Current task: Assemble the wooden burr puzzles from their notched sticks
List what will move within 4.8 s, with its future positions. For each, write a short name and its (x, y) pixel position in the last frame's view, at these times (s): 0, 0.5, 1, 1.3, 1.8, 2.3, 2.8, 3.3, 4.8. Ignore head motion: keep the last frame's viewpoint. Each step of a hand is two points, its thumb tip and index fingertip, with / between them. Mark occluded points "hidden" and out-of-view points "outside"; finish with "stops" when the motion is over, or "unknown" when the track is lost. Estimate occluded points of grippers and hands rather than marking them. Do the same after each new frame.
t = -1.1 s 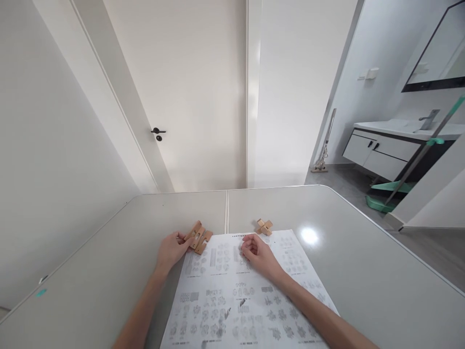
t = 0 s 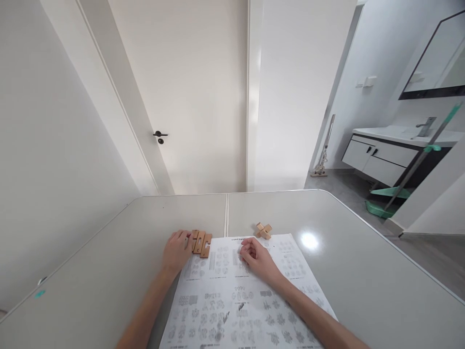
left hand: (191, 236)/(193, 239) (193, 236)/(197, 238) (205, 240)/(200, 232) (206, 242)/(199, 230) (203, 245)/(198, 231) (203, 245)/(201, 230) (204, 243)/(203, 230) (205, 243)/(206, 231) (205, 244)/(208, 235)

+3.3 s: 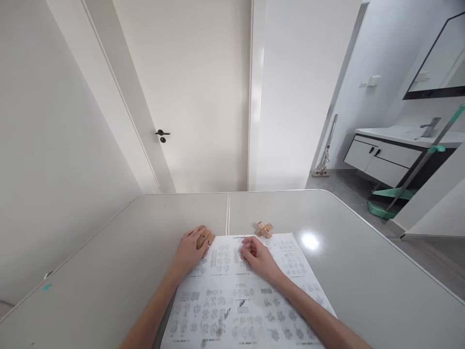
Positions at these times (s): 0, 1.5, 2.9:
cross-shaped wooden burr puzzle: (264, 230) (264, 230) (228, 248)
left hand: (206, 241)/(208, 229) (206, 242)/(209, 232) (235, 262)/(234, 237)

